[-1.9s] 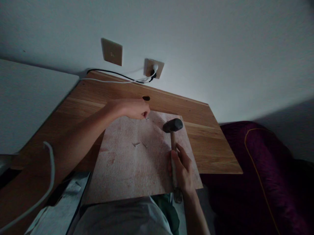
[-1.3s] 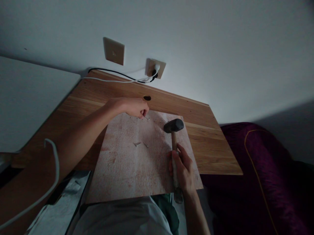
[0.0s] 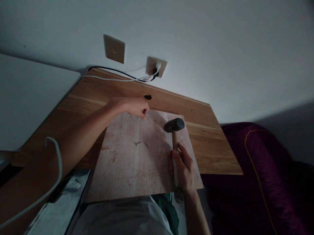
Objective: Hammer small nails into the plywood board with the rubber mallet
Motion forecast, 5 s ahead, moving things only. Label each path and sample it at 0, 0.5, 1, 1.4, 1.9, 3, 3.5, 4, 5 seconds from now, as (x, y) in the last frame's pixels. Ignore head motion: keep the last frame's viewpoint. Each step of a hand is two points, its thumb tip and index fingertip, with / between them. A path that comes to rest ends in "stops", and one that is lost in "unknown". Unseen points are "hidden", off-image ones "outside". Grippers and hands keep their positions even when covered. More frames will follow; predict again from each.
rubber mallet with wooden handle: (175, 145) (175, 145) (170, 140) (154, 133) (165, 145) stops
small metal nail: (146, 144) (146, 144) (146, 144) (146, 144) (146, 144) (140, 115) (141, 116) (141, 116) hidden
left hand: (144, 119)/(142, 118) (144, 119)/(142, 118) (142, 118)/(142, 119) (135, 114)/(136, 111) (148, 131)/(147, 132) (137, 115)/(138, 115) (138, 116)/(138, 115) (138, 118)/(139, 116) (138, 118)/(137, 119)
right hand: (173, 148)/(173, 143) (173, 149)/(173, 144) (168, 145)/(168, 138) (152, 137)/(152, 130) (164, 150)/(164, 145) (163, 150)/(163, 144) stops

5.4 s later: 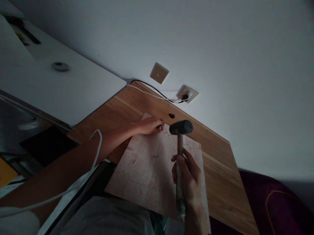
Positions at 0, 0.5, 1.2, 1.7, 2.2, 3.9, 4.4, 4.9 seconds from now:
rubber mallet with wooden handle: (180, 152) (174, 160) (170, 162) (170, 162) (171, 162) (176, 180) (172, 173) (172, 169)
small metal nail: (156, 157) (156, 157) (159, 135) (156, 127) (157, 126) hidden hidden hidden
left hand: (161, 132)/(161, 132) (161, 137)/(158, 127) (159, 138)/(157, 137) (152, 126)/(155, 128) (156, 128)/(157, 127) (157, 133)/(161, 121) (157, 135)/(159, 128) (147, 166)/(159, 165)
right hand: (177, 154)/(175, 150) (177, 161)/(176, 155) (175, 167)/(172, 160) (176, 167)/(172, 160) (175, 167)/(172, 159) (186, 179)/(183, 169) (190, 185)/(182, 185) (193, 185)/(189, 180)

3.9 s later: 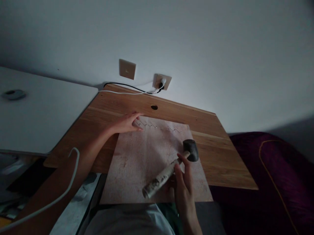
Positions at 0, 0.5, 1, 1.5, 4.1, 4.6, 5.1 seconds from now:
rubber mallet with wooden handle: (175, 166) (167, 161) (164, 156) (223, 149) stops
sliding wooden keyboard tray: hidden hidden hidden hidden hidden (143, 183) (142, 193)
left hand: (142, 130)/(143, 117) (140, 133)/(141, 125) (138, 164)/(148, 160) (137, 181)/(140, 164) (113, 201)/(121, 195) (119, 208)/(127, 194) (124, 198)/(125, 169)
right hand: (176, 163)/(174, 155) (181, 167)/(175, 170) (184, 166)/(180, 163) (184, 171)/(181, 165) unknown

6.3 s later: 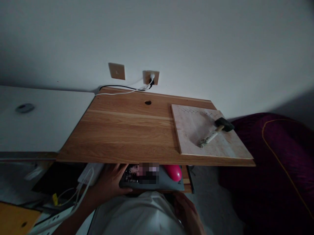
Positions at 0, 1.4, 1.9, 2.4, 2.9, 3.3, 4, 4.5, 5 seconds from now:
left hand: (128, 190)/(130, 162) (132, 182)/(134, 163) (133, 183)/(134, 162) (139, 186)/(136, 166) (134, 191)/(133, 164) (126, 192)/(128, 169) (108, 193)/(114, 189) (101, 194)/(114, 184) (104, 188)/(116, 177)
right hand: (175, 193)/(173, 195) (178, 192)/(180, 203) (156, 182)/(161, 192) (149, 173)/(156, 184) (153, 174)/(158, 190) (169, 196)/(171, 208) (185, 196)/(191, 204) (189, 195)/(192, 186) (193, 194)/(191, 185)

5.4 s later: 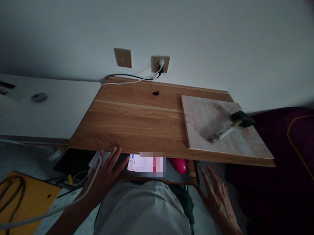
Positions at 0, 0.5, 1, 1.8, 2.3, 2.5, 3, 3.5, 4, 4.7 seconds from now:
rubber mallet with wooden handle: (231, 127) (231, 127) (231, 127) (231, 127) (231, 127) (231, 127) (231, 127) (214, 128) (164, 132) (163, 134)
square plywood board: (219, 123) (219, 123) (219, 123) (219, 123) (219, 123) (219, 123) (215, 124) (201, 125) (157, 132) (153, 131)
left hand: (120, 173)/(128, 158) (118, 165)/(129, 153) (119, 163)/(129, 151) (122, 154)/(129, 149) (126, 152)/(127, 148) (136, 158)/(140, 155) (198, 149)/(195, 136) (182, 142)/(180, 135) (124, 134)/(128, 131) (144, 105)/(145, 104)
right hand: (200, 185)/(202, 170) (200, 178)/(195, 163) (200, 175)/(197, 161) unknown

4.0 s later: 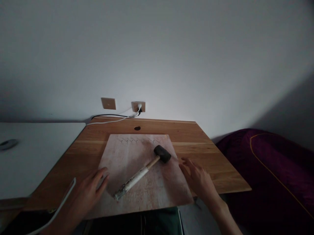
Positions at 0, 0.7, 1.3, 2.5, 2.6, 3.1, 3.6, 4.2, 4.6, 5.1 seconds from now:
left hand: (103, 178)/(108, 173) (127, 141)/(128, 141) (125, 143)/(130, 140) (127, 140)/(128, 142) (127, 141)/(129, 143) (125, 141)/(128, 140) (122, 143)/(127, 140) (121, 142)/(126, 139) (120, 142)/(126, 141) (122, 139)/(124, 141)
right hand: (182, 165)/(180, 162) (151, 137)/(153, 139) (152, 139)/(153, 139) (153, 141)/(151, 137) (153, 141)/(151, 137) (152, 141)/(150, 138) (151, 140)/(152, 138) (149, 141)/(148, 137) (154, 138)/(153, 135) (153, 140)/(150, 136)

